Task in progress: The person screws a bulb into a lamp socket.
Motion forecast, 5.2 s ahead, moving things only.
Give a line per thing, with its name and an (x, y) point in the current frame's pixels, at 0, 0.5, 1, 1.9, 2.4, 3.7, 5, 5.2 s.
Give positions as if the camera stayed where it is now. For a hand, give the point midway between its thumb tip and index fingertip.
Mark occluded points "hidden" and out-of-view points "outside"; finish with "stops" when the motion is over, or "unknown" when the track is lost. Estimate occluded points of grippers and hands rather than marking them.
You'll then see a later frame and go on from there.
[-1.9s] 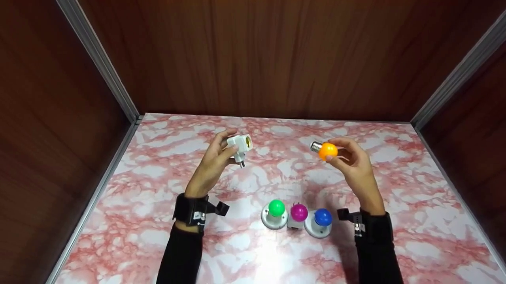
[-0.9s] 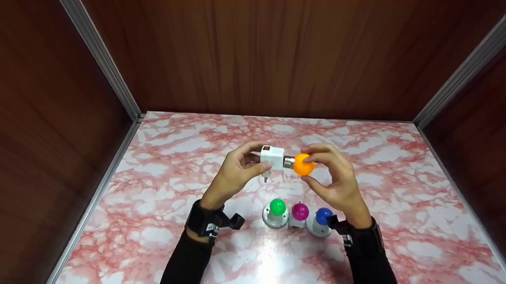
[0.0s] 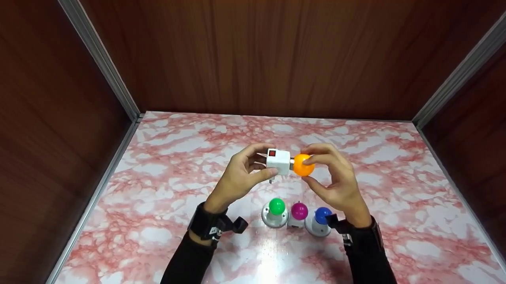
right hand: (306, 167) (308, 165) (309, 167) (310, 160) (312, 156) (306, 165) (311, 154) (309, 160)

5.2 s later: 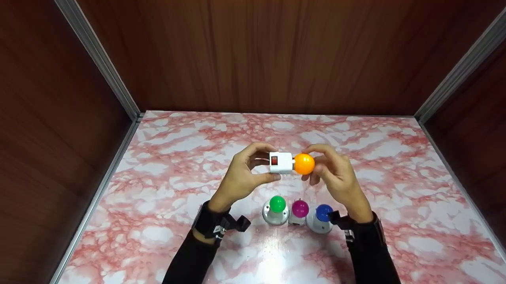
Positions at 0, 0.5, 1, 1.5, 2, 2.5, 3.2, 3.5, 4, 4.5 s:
right hand: (309, 158) (308, 162) (308, 163) (308, 162) (308, 166) (308, 168) (307, 164) (308, 164) (306, 165) (306, 169)

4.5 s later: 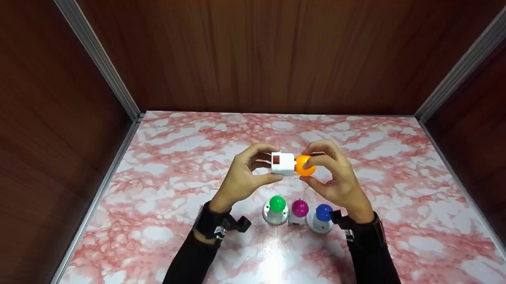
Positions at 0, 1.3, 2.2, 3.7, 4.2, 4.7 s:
white plug-in lamp socket with red switch: (282, 163) (282, 165) (283, 166) (280, 173) (277, 179) (256, 186)
orange light bulb: (305, 165) (305, 167) (304, 167) (299, 162) (283, 162) (258, 173)
left hand: (284, 161) (284, 163) (284, 164) (282, 166) (281, 166) (264, 179)
right hand: (306, 169) (305, 169) (306, 168) (312, 164) (321, 160) (323, 159)

